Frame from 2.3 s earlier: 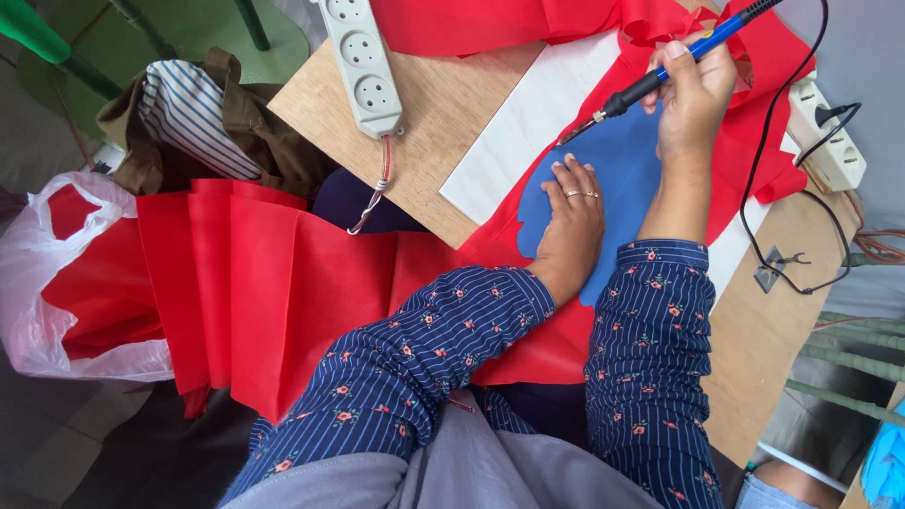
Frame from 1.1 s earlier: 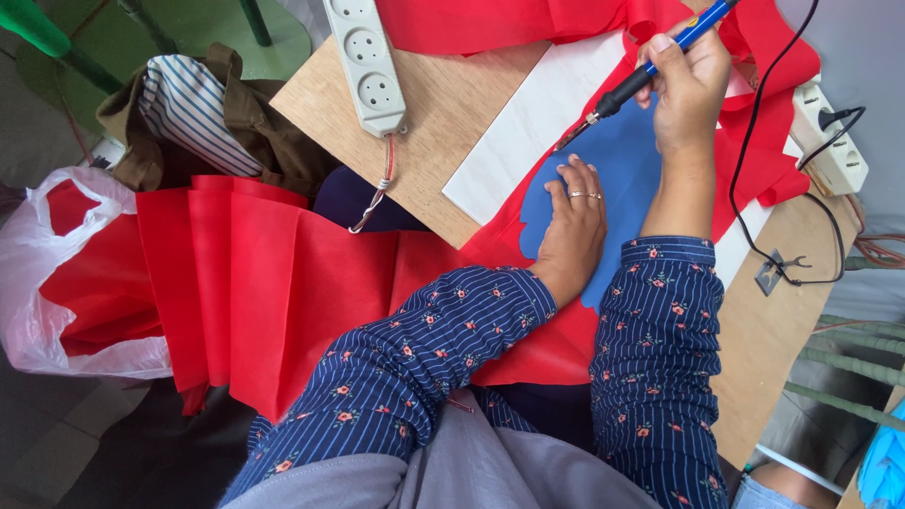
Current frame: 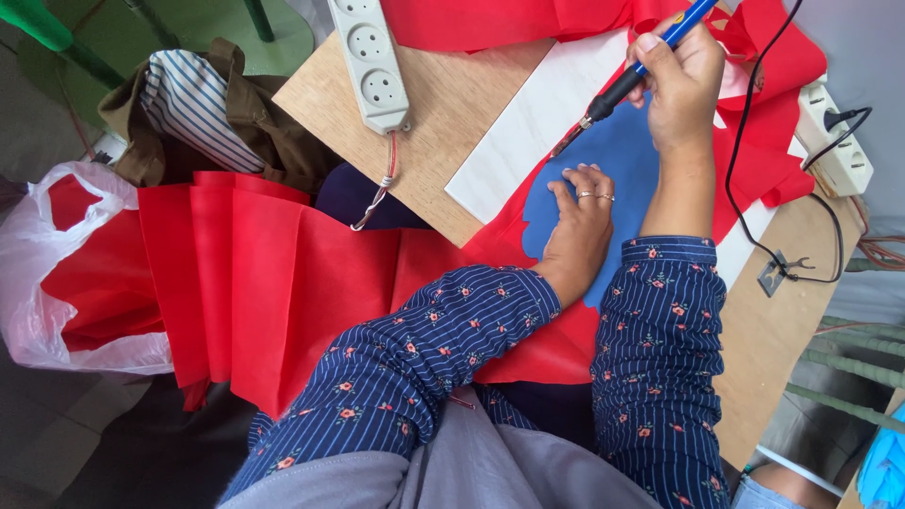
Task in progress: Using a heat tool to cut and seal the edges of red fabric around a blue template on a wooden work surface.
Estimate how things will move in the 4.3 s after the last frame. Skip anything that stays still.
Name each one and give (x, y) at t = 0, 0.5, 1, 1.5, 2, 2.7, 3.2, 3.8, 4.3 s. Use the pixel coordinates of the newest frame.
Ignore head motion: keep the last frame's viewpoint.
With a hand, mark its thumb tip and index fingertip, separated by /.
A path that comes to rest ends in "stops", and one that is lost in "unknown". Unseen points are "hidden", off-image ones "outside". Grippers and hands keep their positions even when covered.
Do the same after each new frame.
blue and black soldering iron: (633, 76) (630, 74) (627, 76) (627, 76) (620, 80) (615, 85) (609, 90) (807, 66) hidden
left hand: (601, 201)/(591, 165) (602, 202)/(591, 166) (602, 201)/(592, 166) (603, 202)/(592, 166) (605, 202)/(592, 167) (604, 202)/(592, 166) (604, 201)/(591, 166) (601, 207)/(603, 184) (601, 231)/(617, 190)
right hand: (642, 36)/(646, 44) (636, 35)/(641, 45) (634, 37)/(639, 47) (636, 37)/(640, 45) (622, 42)/(626, 50) (614, 47)/(620, 63) (607, 55)/(608, 69) (857, 59)/(856, 59) outside

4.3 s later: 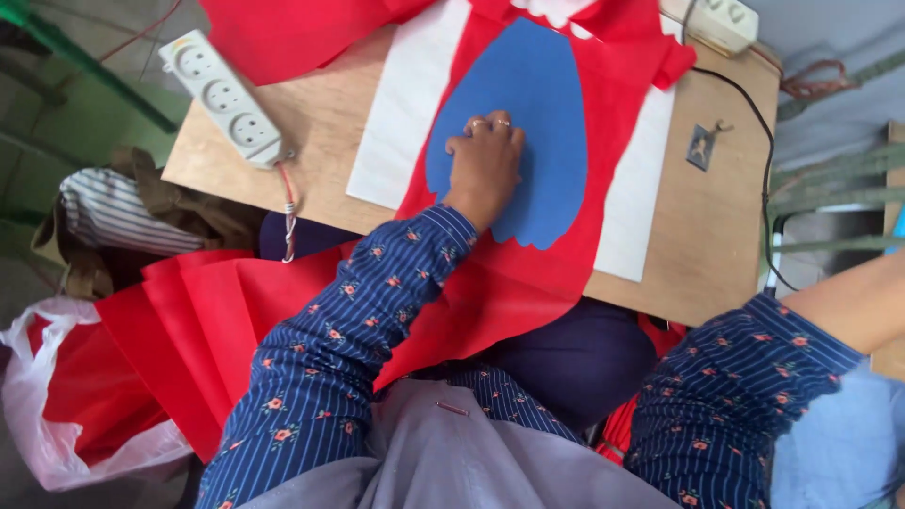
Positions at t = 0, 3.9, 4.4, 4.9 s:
left hand: (514, 182)/(509, 140) (528, 176)/(553, 81) (528, 173)/(553, 79) (521, 170)/(546, 81)

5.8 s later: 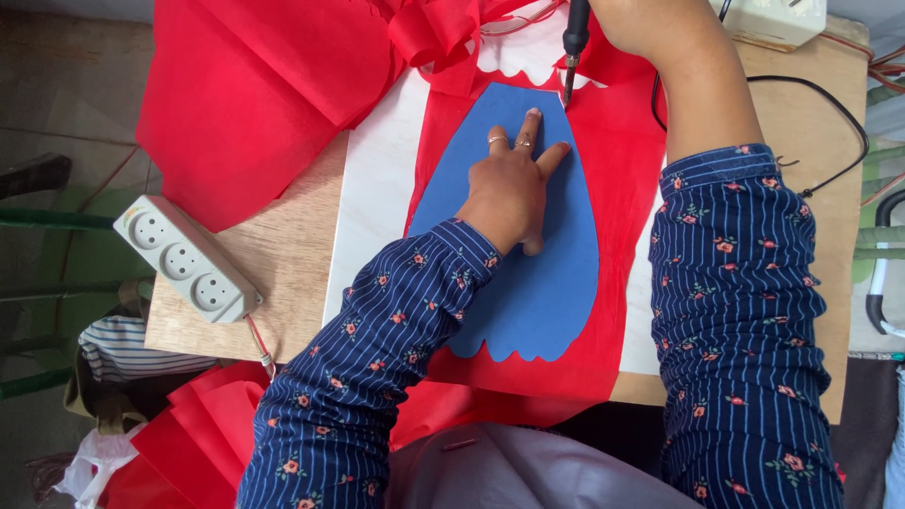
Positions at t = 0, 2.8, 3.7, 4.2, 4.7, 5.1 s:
blue and black soldering iron: (578, 14) hidden hidden (615, 42) (616, 51) (621, 56)
left hand: (526, 247)/(562, 147) (541, 252)/(570, 143) (539, 254)/(569, 151) (537, 254)/(575, 166) (542, 242)/(573, 169) (537, 233)/(580, 177)

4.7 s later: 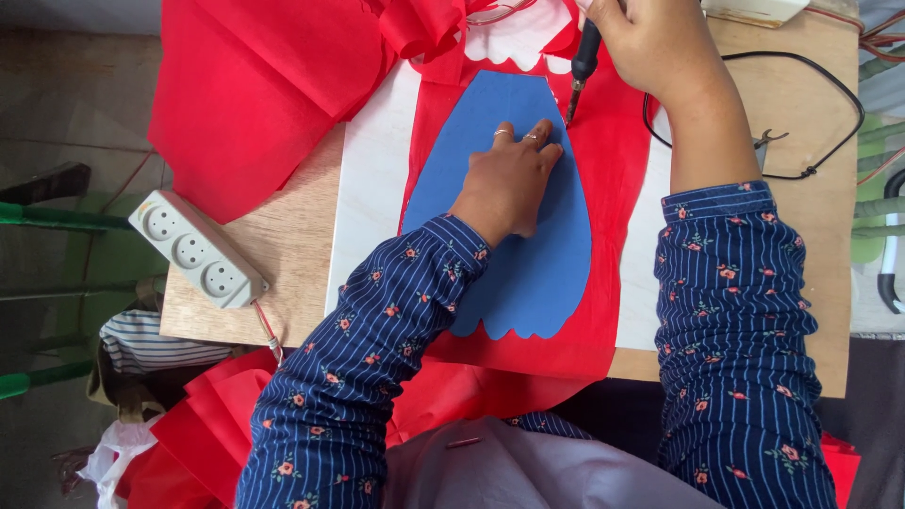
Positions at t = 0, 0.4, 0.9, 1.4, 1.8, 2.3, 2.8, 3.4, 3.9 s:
blue and black soldering iron: (590, 31) (594, 37) (600, 41) (597, 40) (591, 37) (592, 43) (596, 52) (600, 61) (602, 49)
left hand: (532, 225)/(559, 152) (526, 216)/(566, 159) (532, 211)/(566, 163) (533, 215)/(574, 180) (518, 213)/(567, 191) (533, 216)/(574, 181) (538, 235)/(573, 181) (538, 242)/(572, 181) (540, 244)/(571, 183)
right hand: outside/(604, 8) (592, 4)/(604, 12) (597, 7)/(606, 14) (596, 2)/(607, 12) (588, 9)/(604, 2) (587, 19)/(602, 8) (587, 23)/(598, 32) (589, 36)/(601, 39) (598, 16)/(606, 11)

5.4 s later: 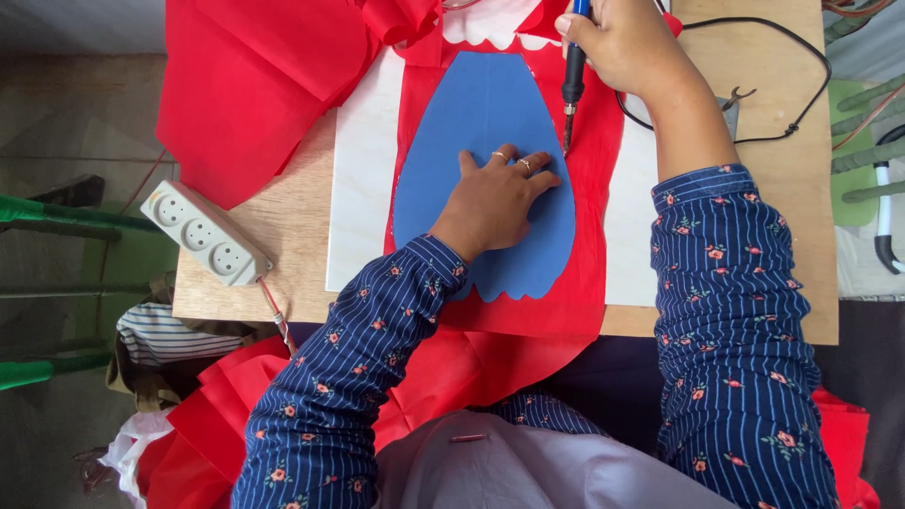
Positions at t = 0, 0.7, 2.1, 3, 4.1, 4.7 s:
blue and black soldering iron: (575, 54) (577, 62) (581, 82) (588, 98) (586, 109) (595, 120)
left hand: (532, 216)/(560, 177) (540, 234)/(562, 178) (540, 232)/(565, 191) (546, 243)/(566, 201) (548, 242)/(566, 203) (547, 243)/(563, 208)
right hand: (560, 24)/(573, 27) (563, 29)/(576, 50) (567, 47)/(585, 62) (570, 70)/(576, 56) (567, 82)/(582, 64) (578, 89)/(602, 100)

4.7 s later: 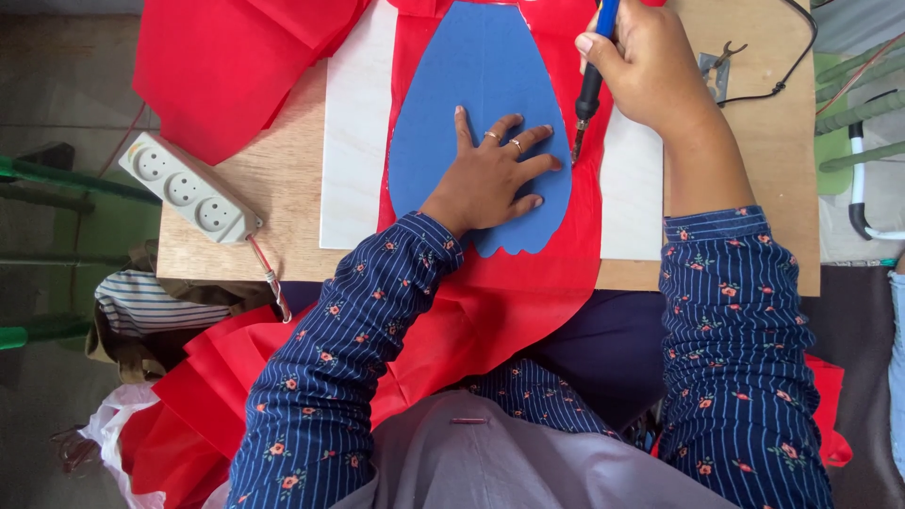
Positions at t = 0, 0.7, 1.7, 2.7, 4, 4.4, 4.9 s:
blue and black soldering iron: (595, 68) (602, 71) (605, 90) (609, 109) (841, 66) (621, 16) (613, 13)
left hand: (544, 200)/(560, 165) (541, 198)/(560, 180) (545, 216)/(559, 181) stops
right hand: (579, 35)/(602, 46) (589, 35)/(616, 54) (597, 51)/(627, 77) (596, 81)/(615, 97) (819, 48)/(831, 43) (644, 24)/(629, 21) (628, 11)/(611, 19)

